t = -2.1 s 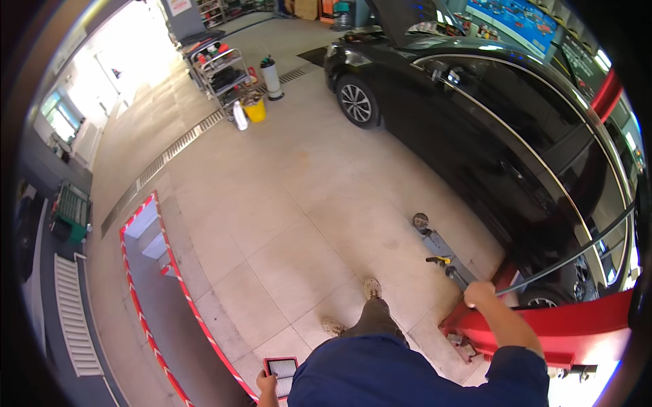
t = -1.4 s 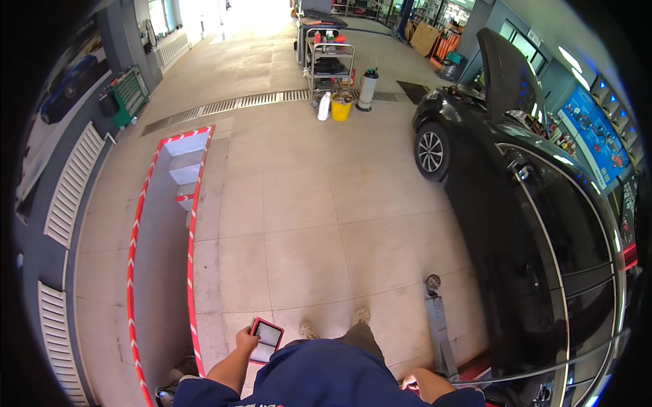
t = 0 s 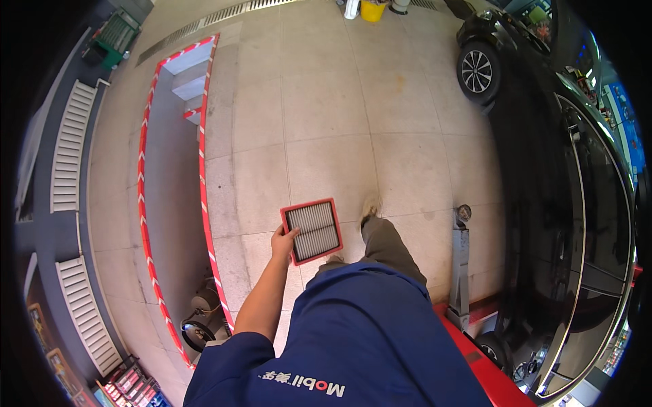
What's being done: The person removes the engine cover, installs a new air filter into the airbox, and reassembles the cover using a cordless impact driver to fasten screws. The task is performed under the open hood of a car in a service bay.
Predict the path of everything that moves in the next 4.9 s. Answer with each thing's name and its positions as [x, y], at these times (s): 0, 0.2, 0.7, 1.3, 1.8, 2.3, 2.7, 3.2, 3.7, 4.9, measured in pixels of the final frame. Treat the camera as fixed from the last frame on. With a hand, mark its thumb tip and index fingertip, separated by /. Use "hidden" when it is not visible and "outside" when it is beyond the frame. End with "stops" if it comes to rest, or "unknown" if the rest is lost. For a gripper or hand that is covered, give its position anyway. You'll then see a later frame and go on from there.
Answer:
red-framed pleated air filter: [313, 231] [332, 192] [406, 65] outside outside outside outside outside outside [533, 26]
left hand: [298, 228]/[293, 222] [313, 191]/[312, 188] [390, 46]/[394, 31] outside outside outside outside outside outside [537, 26]/[536, 30]
right hand: [584, 320]/[582, 319] [544, 321]/[544, 320] [430, 106]/[431, 96] outside outside outside outside outside outside [537, 39]/[535, 41]

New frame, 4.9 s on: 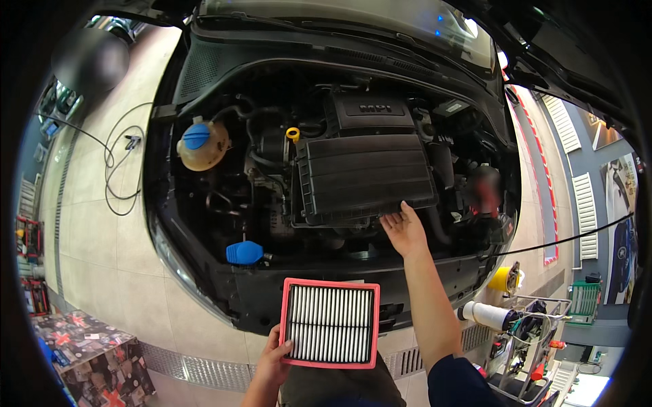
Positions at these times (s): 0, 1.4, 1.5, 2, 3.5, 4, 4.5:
red-framed pleated air filter: [330, 324] [339, 288] [329, 261] [324, 201] [330, 203] [329, 194] [328, 198]
black ribbed MPI airbox cover: [365, 158] [348, 155] [347, 153] [347, 152] [354, 157] [371, 156] [368, 158]
left hand: [291, 343]/[288, 324] [298, 298]/[284, 281] [294, 270]/[279, 251] [297, 195]/[293, 186] [345, 227]/[339, 221] [345, 221]/[343, 218] [342, 226]/[327, 212]
right hand: [404, 203]/[396, 205] [436, 171]/[421, 160] [436, 167]/[421, 156] [436, 164]/[421, 155] [427, 166]/[410, 157] stops

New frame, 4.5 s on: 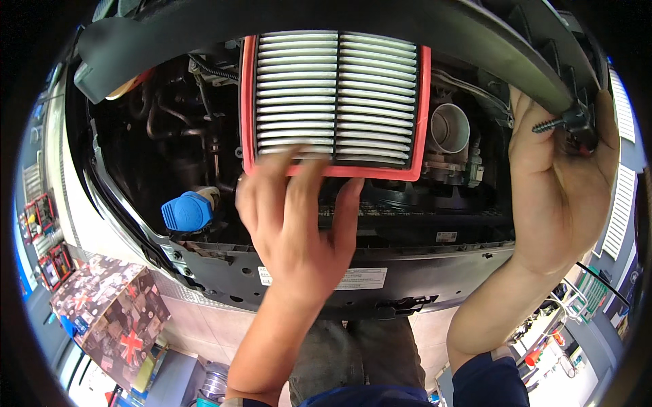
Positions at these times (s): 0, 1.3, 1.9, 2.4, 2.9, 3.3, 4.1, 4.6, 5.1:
red-framed pleated air filter: [336, 100] [335, 153] [259, 64] stops
black ribbed MPI airbox cover: [438, 15] outside [404, 9] [414, 21] [417, 29] [415, 31] [441, 50] [425, 59] [412, 52]
left hand: [352, 180]/[313, 148] [368, 153]/[367, 133] [151, 157]/[196, 114] [225, 124]/[256, 114] [232, 97]/[240, 87] [260, 90]/[251, 63] [266, 97]/[249, 63] [261, 119]/[250, 77] [261, 117]/[251, 79]
right hand: [604, 107]/[559, 51] [558, 115]/[535, 75] [516, 145]/[496, 103] [550, 191]/[529, 172] [547, 84]/[530, 88] [532, 59]/[527, 69] [563, 104]/[548, 104] [540, 114]/[541, 117] [530, 112]/[535, 108]

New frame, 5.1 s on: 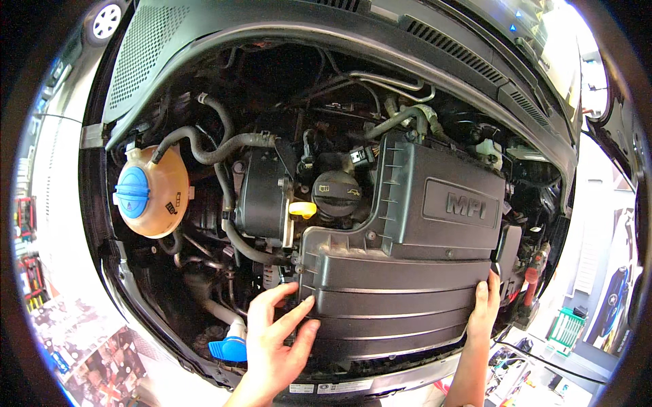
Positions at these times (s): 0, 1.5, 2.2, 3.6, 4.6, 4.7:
black ribbed MPI airbox cover: [407, 263] [419, 261] [410, 268] [379, 264] [390, 253] [391, 252]
left hand: [313, 324]/[304, 295] [324, 366]/[302, 326] [319, 364]/[296, 325] [311, 373]/[304, 334] [304, 367]/[304, 334] [300, 361]/[302, 330]
right hand: [480, 283]/[488, 267] [499, 275]/[505, 264] [492, 279]/[500, 267] [416, 132]/[415, 131] [429, 135]/[426, 132] [426, 135]/[426, 133]

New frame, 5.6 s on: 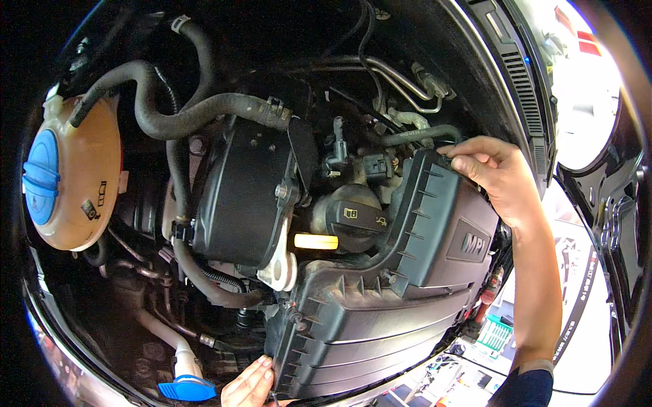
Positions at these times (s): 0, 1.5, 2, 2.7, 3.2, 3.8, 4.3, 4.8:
black ribbed MPI airbox cover: [397, 290] [397, 285] [394, 286] [391, 285] [393, 283] [402, 280] [407, 284] [415, 290]
left hand: [290, 399]/[275, 366] [282, 389]/[263, 360] [280, 389]/[261, 360] [278, 390]/[262, 361] [255, 385]/[241, 358] [252, 384]/[236, 356] [247, 388]/[228, 364] [253, 392]/[237, 366]
right hand: [454, 160]/[448, 156] [478, 197]/[472, 190] [481, 201]/[471, 193] [482, 198]/[472, 193] [477, 193]/[469, 188] [476, 192]/[470, 189] [485, 198]/[476, 197] [491, 195]/[485, 190]

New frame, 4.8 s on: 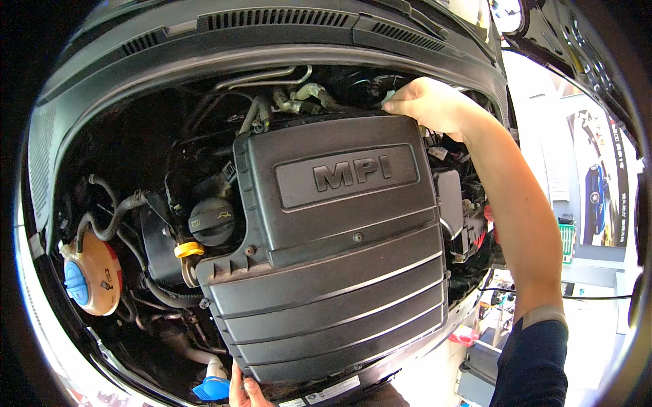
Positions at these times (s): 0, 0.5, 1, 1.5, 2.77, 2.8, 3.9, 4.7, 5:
black ribbed MPI airbox cover: [334, 249] [327, 244] [323, 243] [324, 244] [323, 251] [322, 251] [298, 277] [263, 314] [261, 314]
left hand: [247, 377]/[237, 360] [251, 373]/[237, 354] [250, 370]/[236, 353] [250, 369]/[234, 353] [257, 371]/[244, 355] [257, 371]/[244, 355] [297, 375]/[257, 354] [287, 378]/[255, 355] [284, 379]/[254, 356]
right hand: [388, 110]/[390, 108] [381, 113]/[377, 113] [378, 116]/[376, 113] [397, 106]/[402, 94] [371, 244]/[365, 232] [371, 244]/[364, 232] [277, 248]/[261, 240] [235, 298]/[214, 293] [232, 301]/[208, 277]

